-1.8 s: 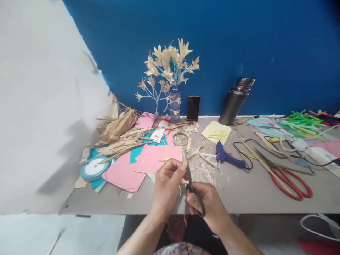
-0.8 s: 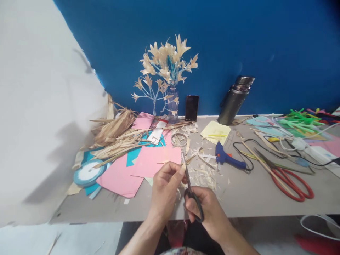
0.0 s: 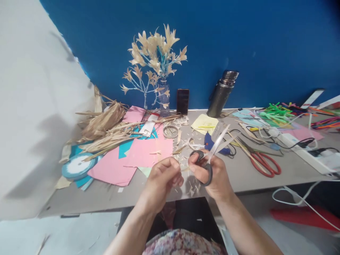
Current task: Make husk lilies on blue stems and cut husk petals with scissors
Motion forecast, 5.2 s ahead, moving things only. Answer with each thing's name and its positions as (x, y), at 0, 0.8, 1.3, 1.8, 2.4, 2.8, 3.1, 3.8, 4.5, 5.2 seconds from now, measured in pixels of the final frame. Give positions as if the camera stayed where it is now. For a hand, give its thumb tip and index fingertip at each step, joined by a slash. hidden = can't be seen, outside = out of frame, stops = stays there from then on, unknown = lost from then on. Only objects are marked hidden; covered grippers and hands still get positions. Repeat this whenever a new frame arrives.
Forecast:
black-handled scissors: (207, 159) (203, 169) (202, 160) (198, 153) (175, 176) stops
small husk petal piece: (181, 167) (184, 167) (182, 165) (183, 165) (170, 158) stops
left hand: (181, 164)/(177, 175) (186, 168)/(182, 175) (176, 161)/(180, 169) (183, 166)/(180, 173) (169, 156)/(169, 164) stops
right hand: (190, 165)/(192, 163) (186, 169)/(189, 168) (185, 166)/(187, 165) (186, 162)/(187, 163) (169, 185)/(171, 191) (167, 186)/(172, 192) (167, 187)/(172, 193) (171, 186)/(174, 194) (170, 185)/(173, 191) (168, 187)/(175, 195)

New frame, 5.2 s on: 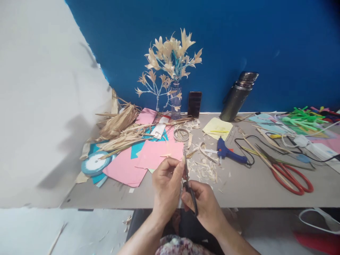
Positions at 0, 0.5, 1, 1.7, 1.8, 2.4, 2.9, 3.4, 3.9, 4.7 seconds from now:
black-handled scissors: (188, 183) (187, 184) (208, 169) (224, 168) (223, 169) (218, 175) (231, 185) (220, 193) (225, 184) (212, 176)
small husk petal piece: (183, 161) (182, 162) (188, 168) (201, 175) (198, 174) (200, 173) (193, 126) (193, 112) hidden hidden
long pale husk strip: hidden hidden hidden hidden hidden (164, 192) (164, 192) (164, 192) (164, 192) (190, 187)
left hand: (184, 162)/(183, 171) (183, 162)/(181, 171) (186, 168)/(185, 175) (195, 173)/(195, 176) (201, 178)/(198, 178) (201, 175)/(198, 180) (192, 131)/(191, 133) (191, 115)/(190, 117) (157, 169)/(157, 173) (191, 186)/(188, 190)
right hand: (180, 193)/(187, 202) (181, 195)/(186, 203) (192, 176)/(195, 180) (205, 171)/(207, 170) (203, 171)/(207, 171) (201, 175)/(205, 175) (226, 181)/(229, 186) (222, 181)/(224, 186) (216, 184)/(224, 186) (198, 185)/(202, 175)

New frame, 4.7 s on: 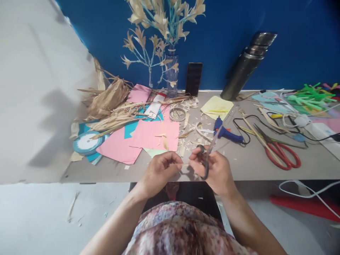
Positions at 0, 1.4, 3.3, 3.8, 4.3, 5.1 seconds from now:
black-handled scissors: (206, 154) (217, 152) (211, 148) (204, 147) stops
long pale husk strip: (184, 164) (191, 165) (186, 150) (185, 140) (185, 131) (185, 129)
wooden stick: (257, 137) (257, 137) (257, 137) (249, 129) (213, 114) (197, 115)
left hand: (183, 164)/(180, 167) (185, 161)/(184, 165) (203, 141)/(197, 147) unknown
right hand: (191, 163)/(195, 154) (202, 162)/(206, 153) (228, 149)/(220, 154) (260, 138)/(256, 139) (226, 122)/(217, 127) (194, 113)/(196, 131)

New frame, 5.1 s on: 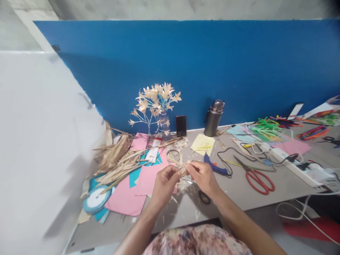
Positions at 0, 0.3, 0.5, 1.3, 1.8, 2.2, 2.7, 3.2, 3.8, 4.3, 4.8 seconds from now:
long pale husk strip: (182, 171) (181, 168) (180, 167) (180, 167) (166, 169) (178, 175) (177, 178) (175, 179) (188, 185) (190, 186) (192, 194)
wooden stick: (188, 164) (188, 165) (187, 164) (184, 164) (211, 156) (184, 170) (201, 169) (221, 168) (201, 165) (196, 168) (196, 173)
left hand: (182, 170)/(180, 177) (182, 168)/(181, 174) (180, 168)/(181, 174) (176, 166)/(174, 174) (165, 169)/(163, 178) (180, 176)/(180, 184) (169, 176)/(168, 184) (169, 178)/(166, 188) (185, 181)/(188, 193) (188, 179)/(188, 195) (193, 184)/(195, 200)
right hand: (186, 164)/(190, 177) (184, 165)/(187, 177) (182, 165)/(188, 177) (179, 167)/(181, 178) (204, 156)/(206, 173) (180, 176)/(184, 191) (206, 165)/(208, 183) (223, 172)/(226, 192) (194, 178)/(199, 188) (193, 182)/(199, 194) (194, 185)/(200, 199)

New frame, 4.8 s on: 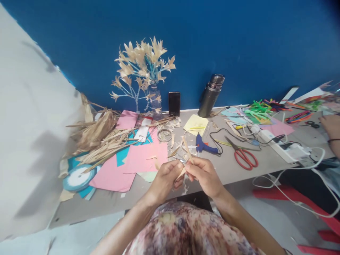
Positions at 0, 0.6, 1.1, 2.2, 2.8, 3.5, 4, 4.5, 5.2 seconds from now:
long pale husk strip: (182, 172) (188, 174) (185, 185) (182, 187) (180, 176) (177, 179) (175, 176) (178, 176) (174, 181)
wooden stick: (188, 152) (194, 159) (172, 187) (180, 177) (187, 160) (188, 154) (191, 154) (182, 156) (181, 156)
left hand: (184, 163)/(185, 178) (189, 173)/(182, 178) (190, 186)/(179, 191) (181, 186)/(175, 184) (177, 172)/(180, 175) (167, 174)/(176, 177) (162, 175)/(166, 181) (177, 177)/(173, 181) (178, 181)/(174, 183)
right hand: (185, 164)/(190, 177) (191, 170)/(190, 173) (191, 185)/(196, 189) (185, 186)/(186, 193) (183, 171)/(187, 182) (182, 171)/(188, 178) (183, 169)/(187, 175) (180, 175)/(178, 171) (176, 181)/(176, 174)

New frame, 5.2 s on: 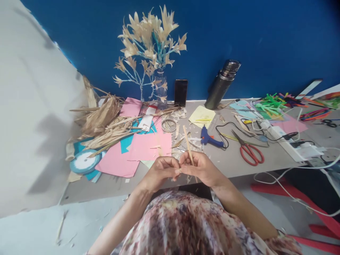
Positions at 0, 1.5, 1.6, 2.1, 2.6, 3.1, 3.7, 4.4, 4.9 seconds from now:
black-handled scissors: (195, 156) (195, 156) (195, 156) (195, 156) (195, 156) (195, 156) (199, 154) (187, 160) (185, 167)
long pale husk strip: (178, 171) (182, 162) (182, 159) (187, 153) (187, 156) (184, 155) (173, 151) (171, 146) (173, 146)
wooden stick: (189, 147) (221, 145) (228, 142) (233, 139) (233, 142) stops
left hand: (183, 172)/(178, 174) (180, 165)/(177, 169) (180, 162)/(178, 166) (188, 158)/(185, 157) (187, 157)/(182, 160) (182, 151)/(181, 154) (170, 150)/(171, 153) (170, 141)/(168, 147) (173, 141)/(171, 147)
right hand: (181, 172)/(181, 165) (215, 148)/(210, 145) (226, 144)/(222, 142) (236, 143)/(234, 138) (191, 154)/(192, 158) (189, 155)/(189, 160) (204, 156)/(204, 156) (191, 167)/(184, 170) (184, 174)/(183, 178)

